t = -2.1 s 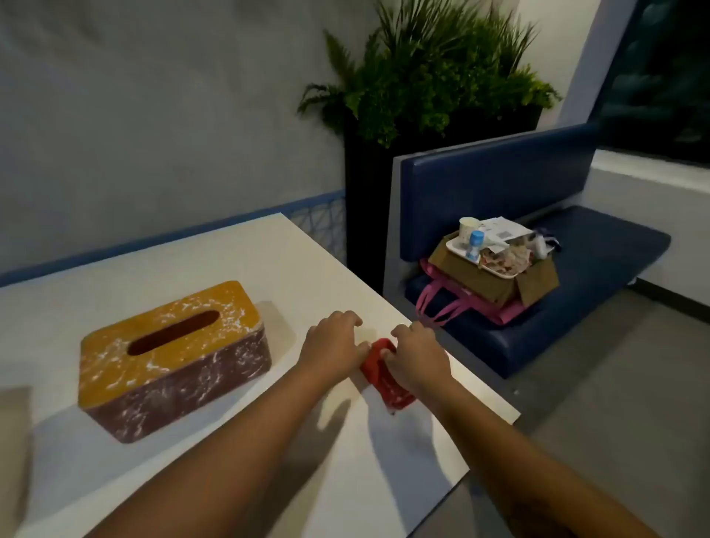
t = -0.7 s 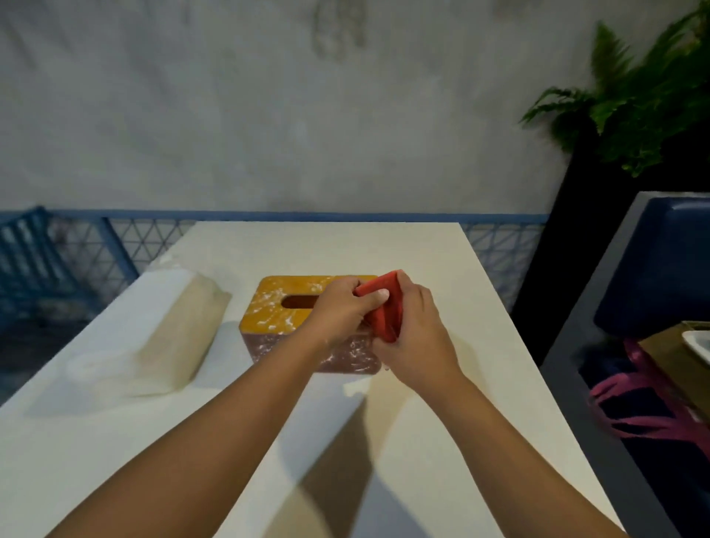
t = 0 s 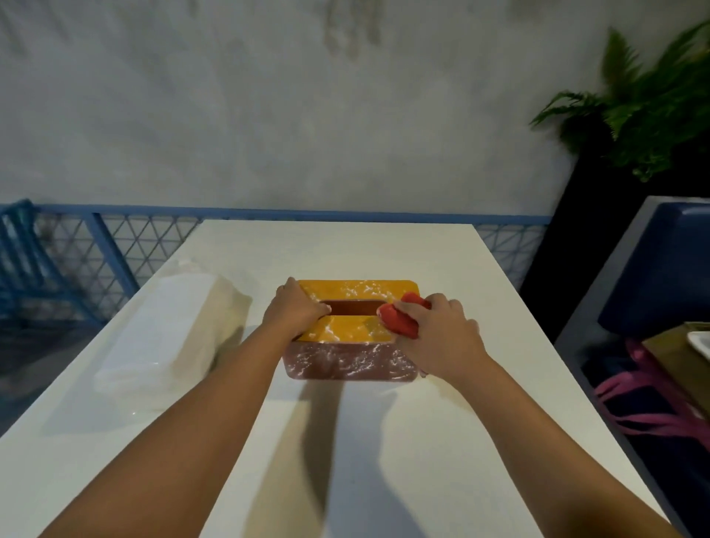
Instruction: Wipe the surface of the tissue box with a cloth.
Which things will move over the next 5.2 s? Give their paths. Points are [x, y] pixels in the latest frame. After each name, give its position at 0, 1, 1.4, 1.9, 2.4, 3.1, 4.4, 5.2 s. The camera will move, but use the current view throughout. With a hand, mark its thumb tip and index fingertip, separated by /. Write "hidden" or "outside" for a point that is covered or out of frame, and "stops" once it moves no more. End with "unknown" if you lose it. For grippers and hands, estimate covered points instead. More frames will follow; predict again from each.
red cloth: [402, 316] [388, 319] [377, 325] [375, 329] [380, 330] [398, 300] [342, 283] [364, 290]
right hand: [390, 326]/[393, 298] [392, 328]/[390, 303] [379, 332]/[378, 305] [378, 335]/[375, 307] [378, 336]/[377, 311] [409, 303]/[407, 291] [348, 292]/[358, 289] [379, 299]/[382, 286]

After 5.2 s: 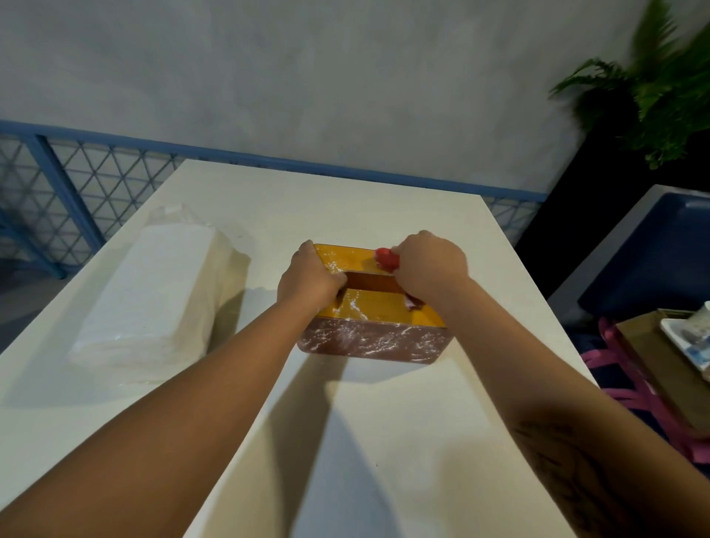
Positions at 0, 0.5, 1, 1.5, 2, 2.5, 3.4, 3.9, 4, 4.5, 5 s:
red cloth: [388, 261] [367, 256] [391, 247] [421, 260] [383, 266] [391, 263] [369, 292] [335, 287] [339, 291] [332, 289] [366, 290]
left hand: [345, 271]/[320, 253] [344, 271]/[321, 255] [342, 272]/[320, 253] [346, 272]/[318, 247] [345, 275]/[314, 244] [346, 274]/[310, 240] [353, 277]/[310, 246] stops
right hand: [406, 272]/[408, 257] [379, 264]/[378, 248] [401, 267]/[402, 247] [423, 259]/[435, 256] [395, 265]/[382, 254] [403, 267]/[400, 254] [358, 312]/[361, 275] [351, 307]/[351, 289] [344, 304]/[341, 281] [344, 300]/[351, 289] [379, 310]/[380, 308]

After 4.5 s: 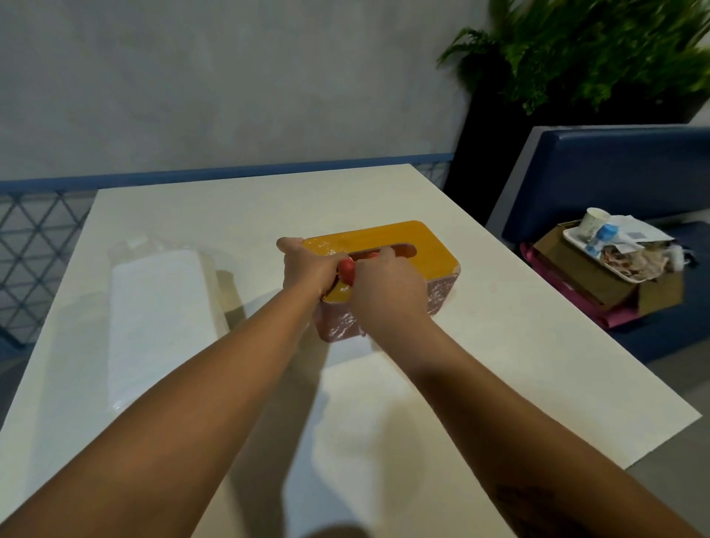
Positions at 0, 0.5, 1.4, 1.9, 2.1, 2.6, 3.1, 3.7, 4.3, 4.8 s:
red cloth: [347, 271] [378, 263] [354, 281] [352, 279] [365, 282] [339, 287] [425, 270] [357, 226] [319, 264] [314, 265]
left hand: [347, 256]/[303, 243] [350, 255]/[304, 242] [347, 256]/[302, 241] [348, 256]/[303, 243] [348, 256]/[303, 241] [345, 258]/[304, 245] [348, 256]/[304, 240] [409, 280]/[391, 272] [403, 276]/[386, 266] [408, 275]/[388, 272]
right hand: [365, 276]/[363, 266] [397, 276]/[394, 274] [357, 287]/[344, 267] [359, 275]/[358, 265] [364, 286]/[350, 265] [341, 289]/[330, 269] [415, 271]/[407, 267] [361, 230]/[337, 219] [325, 262]/[294, 260] [320, 265]/[292, 261]

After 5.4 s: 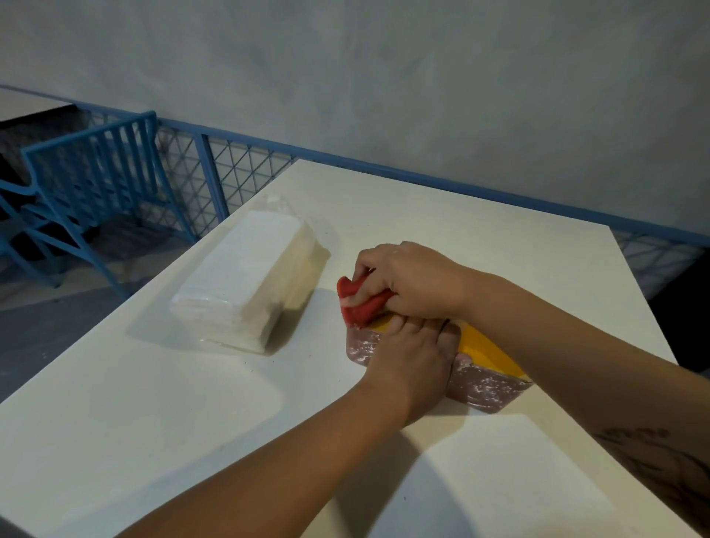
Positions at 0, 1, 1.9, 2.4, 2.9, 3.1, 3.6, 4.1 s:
red cloth: [359, 303] [383, 271] [396, 284] [455, 256] [571, 347] [550, 392] [500, 417] [476, 422]
left hand: [454, 344]/[439, 324] [463, 340]/[450, 319] [463, 343]/[451, 317] [460, 346]/[452, 340] [438, 342]/[453, 311] [437, 351]/[463, 312] [437, 345]/[463, 311] [437, 340]/[462, 309]
right hand: [370, 300]/[336, 298] [385, 272]/[364, 256] [405, 290]/[376, 283] [456, 258]/[450, 245] [572, 334]/[577, 308] [551, 375]/[560, 353] [523, 402]/[510, 396] [507, 415]/[492, 407]

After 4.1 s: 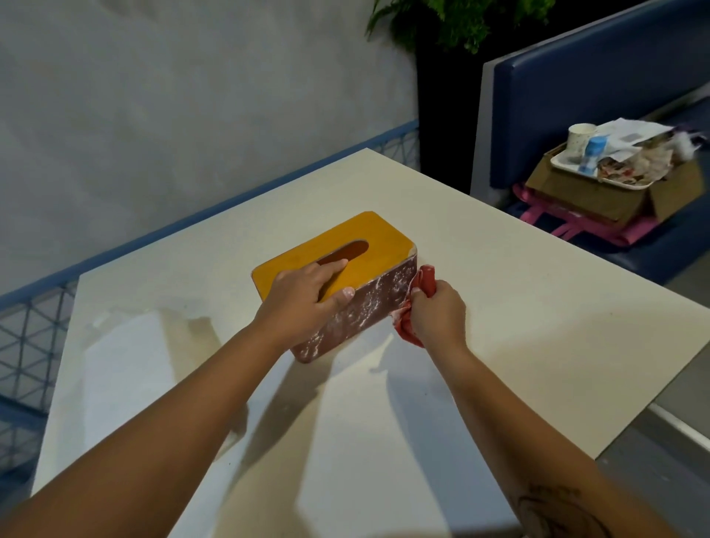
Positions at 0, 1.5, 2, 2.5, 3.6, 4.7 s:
red cloth: [414, 308] [438, 270] [417, 292] [405, 308] [390, 315] [373, 325]
right hand: [423, 287]/[413, 291] [434, 254]/[427, 257] [416, 273]/[410, 283] [409, 281]/[409, 285] [397, 292]/[402, 294] [385, 298]/[390, 302]

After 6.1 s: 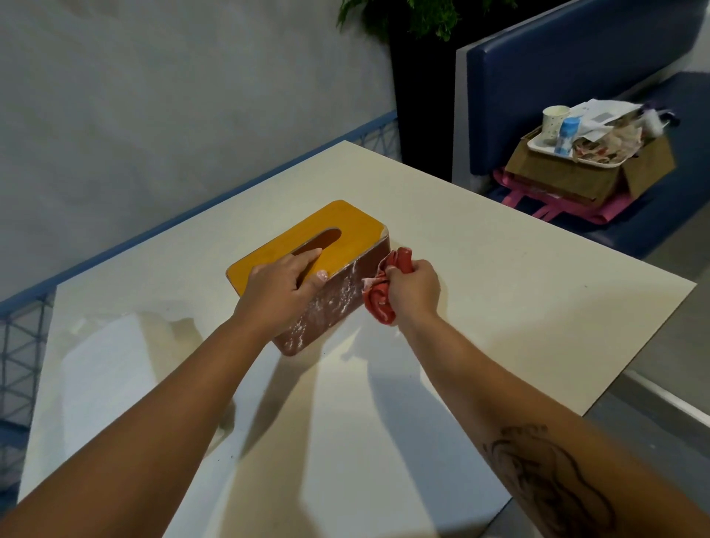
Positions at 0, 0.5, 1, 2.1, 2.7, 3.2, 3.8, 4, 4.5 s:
red cloth: [384, 288] [372, 293] [366, 298] [338, 304] [337, 313] [335, 308] [327, 307] [338, 321] [346, 313]
left hand: [323, 266]/[319, 243] [323, 266]/[316, 245] [323, 267]/[317, 246] [321, 261]/[312, 238] [310, 257]/[313, 239] stops
right hand: [393, 263]/[396, 265] [378, 267]/[383, 270] [373, 269]/[377, 275] [349, 276]/[353, 277] [346, 284]/[349, 286] [342, 277]/[345, 281] [337, 277]/[341, 281] [347, 291]/[347, 295] [356, 286]/[358, 285]

